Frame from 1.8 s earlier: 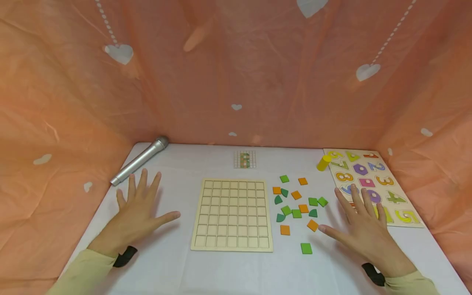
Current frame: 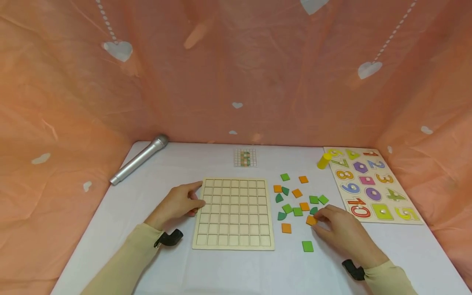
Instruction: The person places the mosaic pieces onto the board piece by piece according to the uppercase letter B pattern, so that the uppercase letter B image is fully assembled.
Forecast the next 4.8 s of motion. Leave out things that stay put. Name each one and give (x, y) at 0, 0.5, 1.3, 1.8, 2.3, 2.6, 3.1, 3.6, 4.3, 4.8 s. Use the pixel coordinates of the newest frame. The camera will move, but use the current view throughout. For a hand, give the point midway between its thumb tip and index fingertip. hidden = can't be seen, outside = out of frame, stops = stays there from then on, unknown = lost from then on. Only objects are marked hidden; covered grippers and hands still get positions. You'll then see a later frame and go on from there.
orange square tile: (311, 220) (280, 202) (230, 189) (226, 191) stops
light green square tile: (323, 199) (323, 199) (323, 199) (323, 199) (323, 199) (323, 199) (324, 199) (324, 199) (325, 197) (297, 188)
right hand: (311, 224) (280, 205) (229, 190) (225, 192) (236, 186) (273, 181) (312, 193) (321, 202) (323, 200) (295, 189)

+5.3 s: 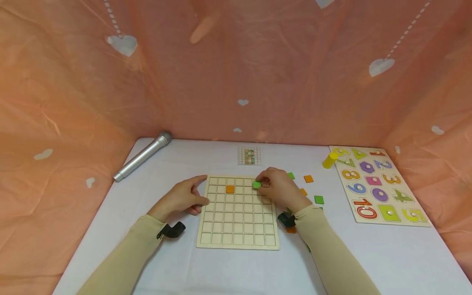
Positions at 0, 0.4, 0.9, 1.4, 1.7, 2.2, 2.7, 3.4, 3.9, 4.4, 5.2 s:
light green square tile: (257, 185) (242, 188) stops
dark green quarter-circle tile: (319, 211) (319, 211) (319, 211) (319, 211) (319, 211) (319, 211) (319, 211) (319, 211) (319, 210) (314, 208) (277, 190)
right hand: (255, 186) (239, 189) (237, 190) (239, 188) (263, 187) (293, 203) (298, 204) (322, 210) (319, 211) (310, 209) (273, 192)

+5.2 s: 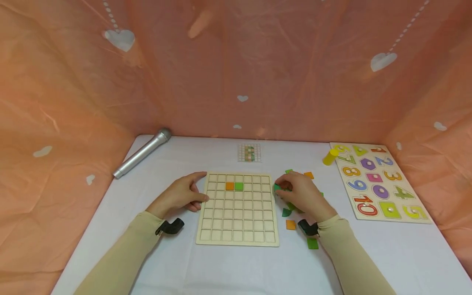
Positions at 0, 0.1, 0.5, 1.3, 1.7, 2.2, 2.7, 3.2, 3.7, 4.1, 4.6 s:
dark green quarter-circle tile: (277, 188) (267, 186) (248, 186) stops
orange square tile: (309, 175) (309, 175) (309, 175) (309, 175) (309, 175) (309, 175) (309, 175) (309, 175) (309, 176) (308, 178) (274, 183)
right hand: (273, 189) (263, 187) (244, 188) (242, 188) (245, 187) (278, 183) (303, 174) (306, 175) (306, 178) (304, 179) (271, 184)

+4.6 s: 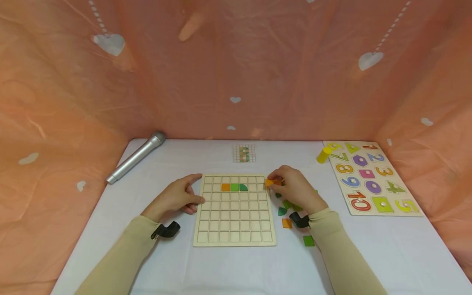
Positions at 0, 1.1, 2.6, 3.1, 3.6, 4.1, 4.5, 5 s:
orange square tile: (269, 183) (244, 195) stops
dark green quarter-circle tile: (285, 186) (285, 186) (285, 186) (285, 186) (285, 185) (285, 186) (284, 187) (274, 190)
right hand: (266, 184) (242, 196) (258, 187) (287, 185) (285, 188) (283, 188) (282, 188) (271, 192)

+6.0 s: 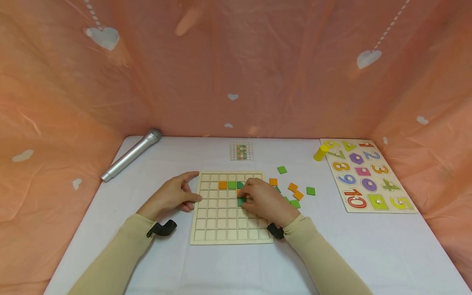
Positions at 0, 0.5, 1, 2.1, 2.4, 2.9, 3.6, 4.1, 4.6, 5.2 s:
light green square tile: (310, 191) (310, 191) (310, 191) (311, 191) (310, 191) (289, 183) (236, 193) (231, 202) stops
right hand: (237, 203) (239, 201) (255, 192) (309, 192) (308, 192) (287, 184) (234, 195) (230, 204) (229, 205) (232, 202)

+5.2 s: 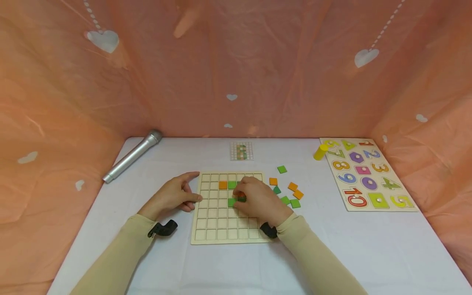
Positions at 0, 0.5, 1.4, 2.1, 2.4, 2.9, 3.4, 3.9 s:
light green square tile: (295, 203) (295, 203) (295, 203) (295, 203) (295, 203) (295, 204) (273, 194) (230, 191)
right hand: (232, 202) (269, 183) (293, 189) (295, 202) (295, 203) (295, 205) (271, 196) (226, 193)

